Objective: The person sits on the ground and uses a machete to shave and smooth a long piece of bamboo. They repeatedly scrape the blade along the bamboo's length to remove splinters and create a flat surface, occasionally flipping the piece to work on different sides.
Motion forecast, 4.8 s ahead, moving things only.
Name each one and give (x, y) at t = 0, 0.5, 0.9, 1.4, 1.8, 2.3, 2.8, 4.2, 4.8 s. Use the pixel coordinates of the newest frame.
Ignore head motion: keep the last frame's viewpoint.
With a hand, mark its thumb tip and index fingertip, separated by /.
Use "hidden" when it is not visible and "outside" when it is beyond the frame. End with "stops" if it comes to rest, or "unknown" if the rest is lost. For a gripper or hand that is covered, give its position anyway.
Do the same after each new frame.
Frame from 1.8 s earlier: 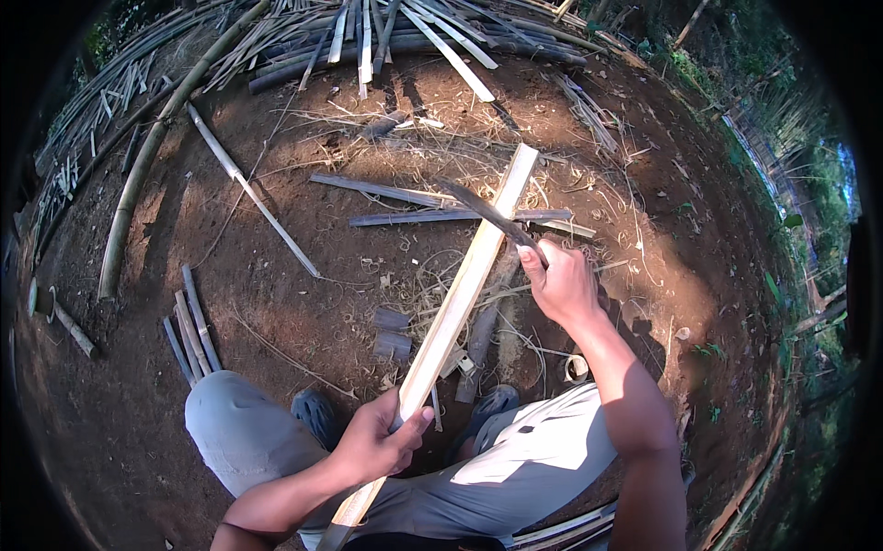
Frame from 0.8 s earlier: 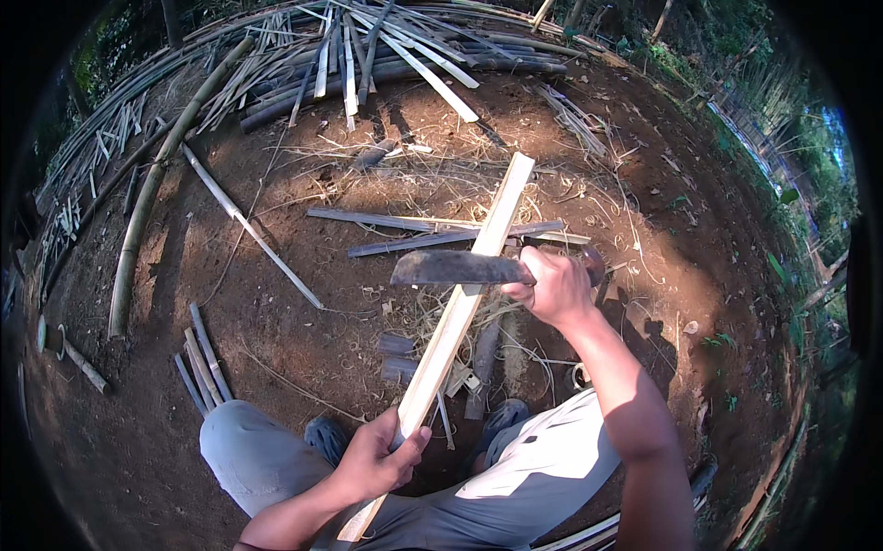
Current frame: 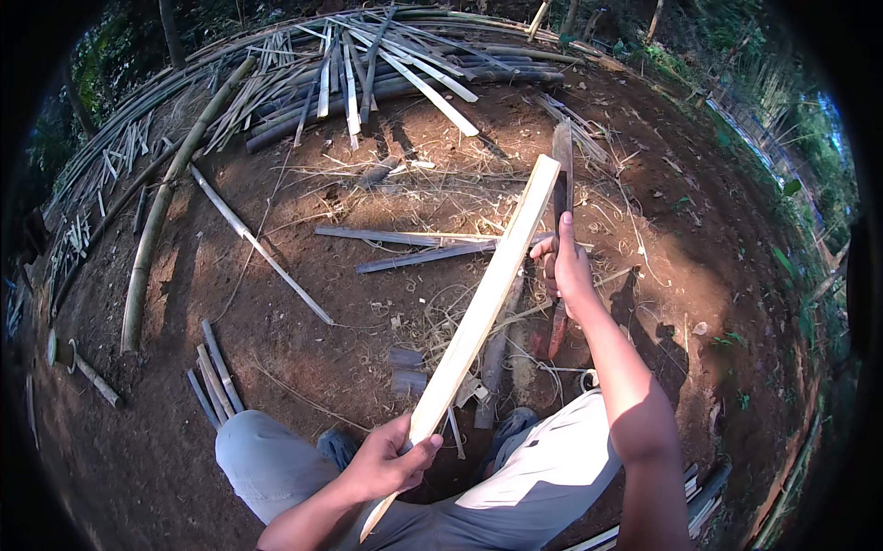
long split bamboo slat: (465, 344) (482, 358) (442, 361) (428, 364) (444, 374) (441, 376) (432, 392) (406, 364) (426, 387)
machete with wooden handle: (561, 227) (572, 240) (519, 243) (462, 319) (505, 240) (490, 253) (488, 283) (413, 393) (502, 240)
left hand: (441, 440)/(437, 437) (452, 436)/(457, 441) (430, 404)/(429, 439) (423, 408)/(421, 443) (439, 423)/(435, 459) (435, 420)/(427, 453) (431, 424)/(422, 460) (417, 402)/(414, 401) (435, 405)/(431, 416)
right hand: (563, 219)/(544, 264) (541, 237)/(553, 261) (495, 269)/(509, 294) (492, 300)/(492, 308) (537, 269)/(533, 273) (513, 273)/(509, 278) (525, 278)/(523, 279) (441, 371)/(444, 373) (515, 261)/(512, 259)

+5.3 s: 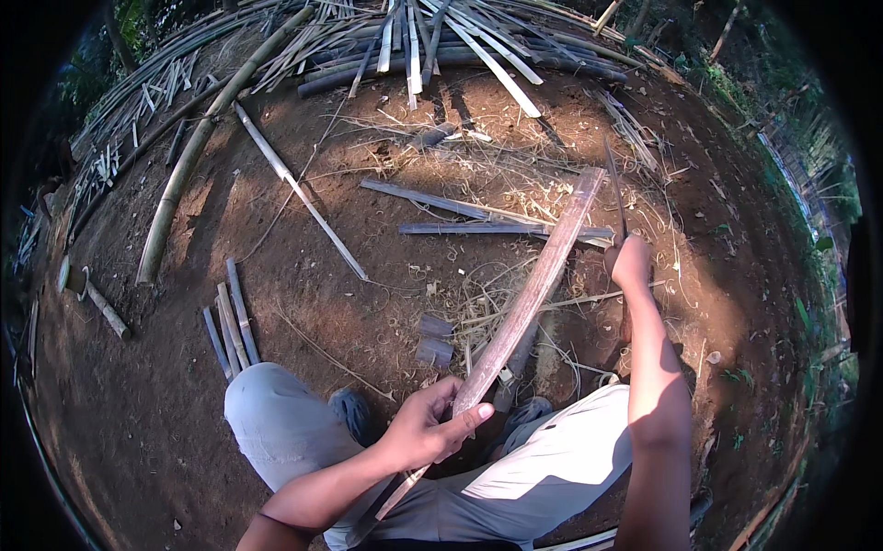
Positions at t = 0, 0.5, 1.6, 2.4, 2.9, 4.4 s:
long split bamboo slat: (498, 355) (475, 350) (460, 290) (463, 310) (530, 362) (456, 310)
machete with wooden handle: (622, 227) (556, 247) (439, 369) (475, 282) (657, 201) (490, 289)
left hand: (487, 410)/(474, 409) (477, 366)/(475, 373) (431, 348)/(448, 372) (433, 363)/(449, 395) (463, 423)/(463, 450) (455, 391)/(444, 398)
right hand: (611, 242)/(614, 251) (519, 246)/(532, 264) (435, 393)/(479, 355) (471, 314)/(512, 307) (641, 202)/(635, 232) (485, 311)/(526, 300)

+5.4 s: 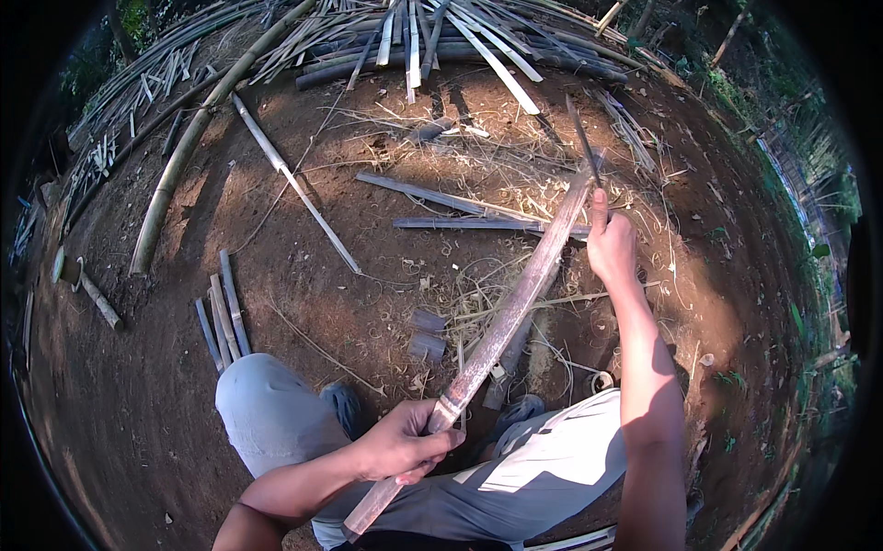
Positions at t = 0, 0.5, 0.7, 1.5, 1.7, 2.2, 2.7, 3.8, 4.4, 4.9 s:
long split bamboo slat: (484, 358) (489, 357) (507, 350) (322, 241) (281, 244) (309, 329) (446, 294) (454, 352) (452, 351) (466, 377)
machete with wooden handle: (597, 186) (613, 210) (633, 219) (465, 301) (465, 305) (523, 252) (439, 338) (523, 246) (511, 274) (586, 224)
left hand: (462, 431)/(443, 435) (457, 438)/(438, 443) (470, 438)/(453, 439) (370, 297)/(390, 300) (387, 302)/(401, 307) (295, 343)/(280, 306) (449, 347)/(440, 366) (446, 388)/(434, 400) (445, 399)/(432, 406) (460, 404)/(445, 425)
right hand: (584, 204)/(591, 240) (611, 209)/(611, 253) (631, 207)/(622, 249) (429, 335)/(433, 330) (436, 343)/(439, 335) (503, 307)/(505, 288) (478, 335)/(481, 332) (534, 281)/(531, 287) (549, 274)/(549, 277) (586, 252)/(585, 255)

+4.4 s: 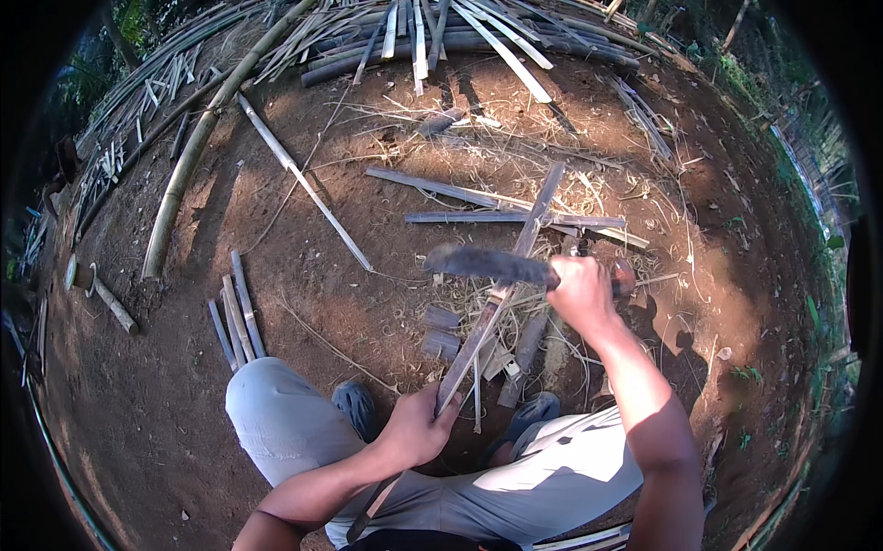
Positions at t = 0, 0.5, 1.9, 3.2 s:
long split bamboo slat: (466, 353) (480, 379) (440, 332) (462, 350)
machete with wooden handle: (527, 271) (605, 219) (472, 310) (507, 284)
left hand: (459, 401)/(446, 408) (474, 407)/(459, 427) (448, 356)/(449, 371) (461, 383)/(456, 388)
right hand: (567, 271)/(566, 275) (604, 248)/(604, 251) (503, 296)/(505, 301) (534, 280)/(539, 281)

